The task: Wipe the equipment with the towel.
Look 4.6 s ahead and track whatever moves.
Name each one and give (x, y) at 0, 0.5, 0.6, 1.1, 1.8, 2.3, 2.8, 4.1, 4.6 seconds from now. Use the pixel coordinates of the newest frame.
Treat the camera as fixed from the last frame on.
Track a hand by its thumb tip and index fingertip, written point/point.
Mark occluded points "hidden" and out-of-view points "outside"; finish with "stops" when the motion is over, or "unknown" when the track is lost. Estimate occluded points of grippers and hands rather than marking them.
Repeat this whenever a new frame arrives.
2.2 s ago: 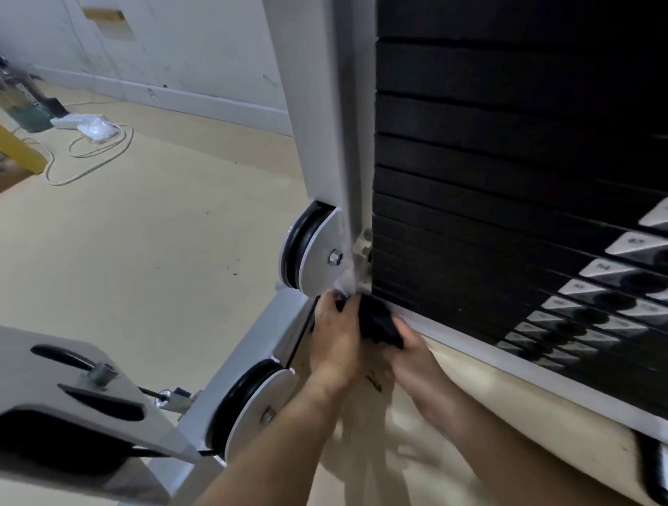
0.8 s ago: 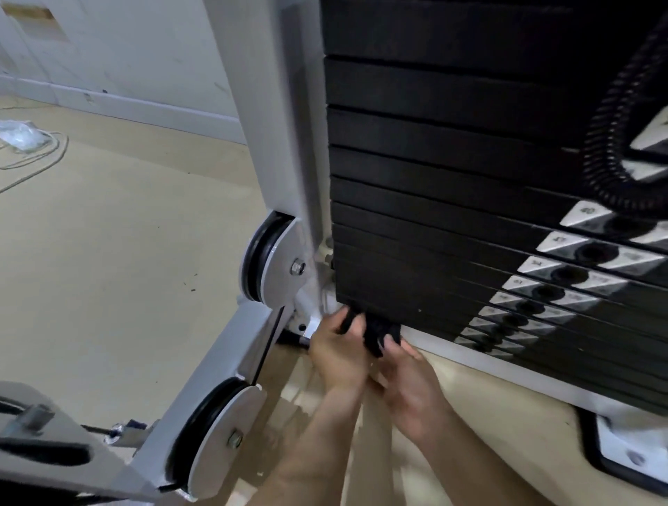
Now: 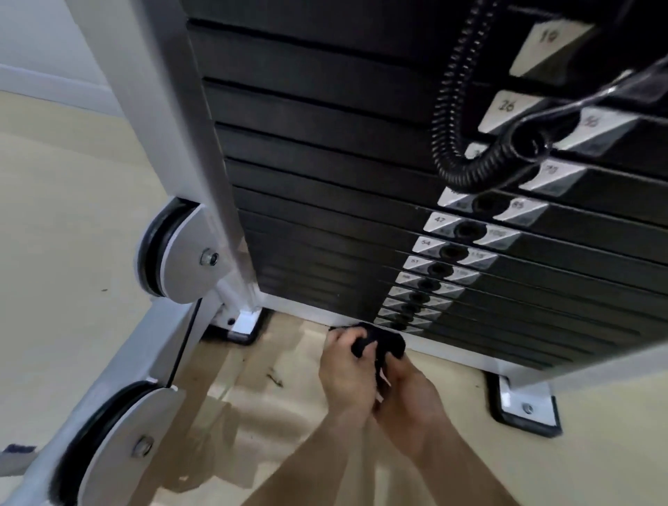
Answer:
black towel: (380, 343) (360, 341) (402, 356) (427, 375) (553, 413) (560, 411) (539, 408) (550, 422) (545, 406)
left hand: (367, 338)/(364, 328) (336, 328)/(333, 332) (375, 341)/(375, 343) (403, 425)/(422, 372) (555, 434)/(554, 403) (560, 428)/(558, 394) (543, 425)/(517, 381) (570, 449)/(542, 398) (559, 429)/(543, 397)
right hand: (377, 354)/(367, 335) (375, 353)/(362, 348) (418, 373)/(406, 356) (451, 395)/(445, 362) (580, 413)/(567, 391) (584, 408)/(577, 398) (562, 412)/(554, 390) (564, 403)/(539, 364) (560, 370)/(545, 346)

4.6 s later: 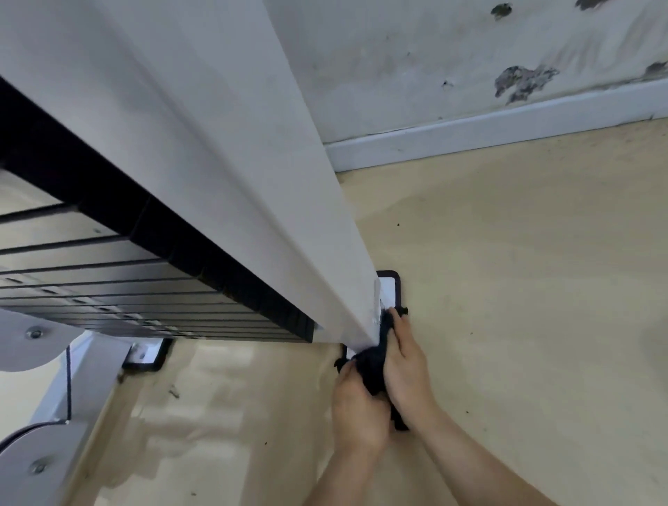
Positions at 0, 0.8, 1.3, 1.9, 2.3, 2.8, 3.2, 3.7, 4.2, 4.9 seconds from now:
black towel: (375, 365) (333, 320) (109, 150) (292, 267) (239, 238) hidden hidden hidden hidden hidden
left hand: (382, 385)/(377, 357) (321, 344)/(318, 303) (130, 193)/(147, 220) (291, 311)/(276, 300) (207, 270)/(216, 186) unknown
right hand: (389, 326)/(384, 305) (340, 325)/(346, 279) (81, 66)/outside (286, 223)/(292, 132) (241, 184)/(270, 80) unknown

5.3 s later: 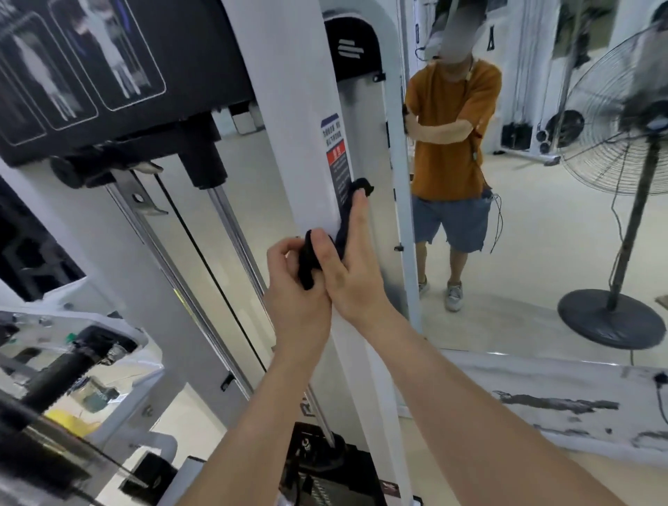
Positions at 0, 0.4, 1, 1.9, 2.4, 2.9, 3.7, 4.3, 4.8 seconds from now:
black towel: (329, 254) (321, 231) (296, 172) (256, 96) (190, 145) (87, 112) outside outside outside
left hand: (319, 256)/(304, 243) (316, 240)/(300, 212) (292, 196)/(277, 163) (230, 109)/(230, 82) (150, 127)/(149, 107) (15, 63)/(17, 36) outside outside outside
right hand: (312, 224)/(354, 192) (299, 205)/(347, 175) (274, 152)/(333, 93) (228, 25)/outside (163, 95)/(127, 53) (2, 36)/outside outside outside outside

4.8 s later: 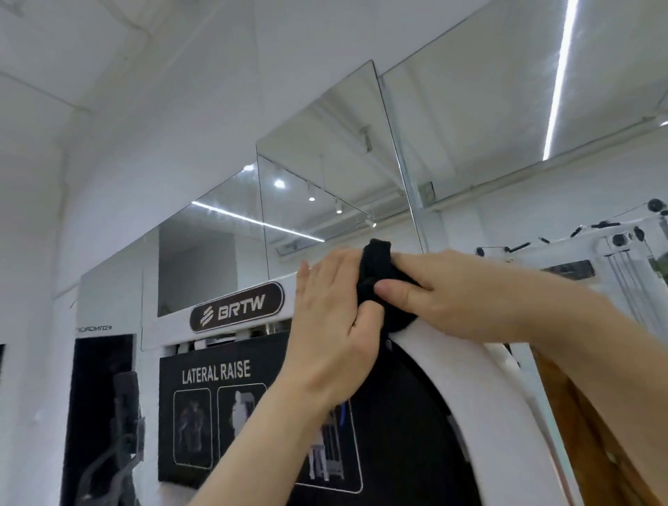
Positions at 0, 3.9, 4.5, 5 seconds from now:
black towel: (380, 287) outside outside outside
left hand: (372, 303)/(392, 263) outside (565, 489)/outside outside
right hand: (367, 286)/(374, 296) outside outside outside

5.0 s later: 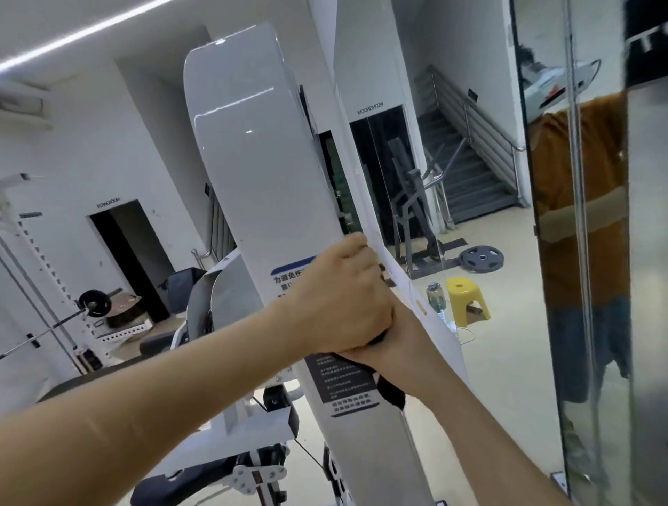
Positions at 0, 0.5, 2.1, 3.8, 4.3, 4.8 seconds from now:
black towel: (382, 365) (383, 345) (364, 391) (403, 474) (387, 451) (375, 473)
left hand: (383, 281)/(355, 293) (365, 328)/(374, 302) (345, 307)/(356, 263) (397, 406)/(411, 377) (362, 411)/(367, 369) (394, 379)/(405, 356)
right hand: (323, 345)/(346, 278) (334, 373)/(362, 289) (351, 342)/(366, 301) (382, 402)/(372, 392) (374, 341)/(368, 315) (399, 368)/(383, 390)

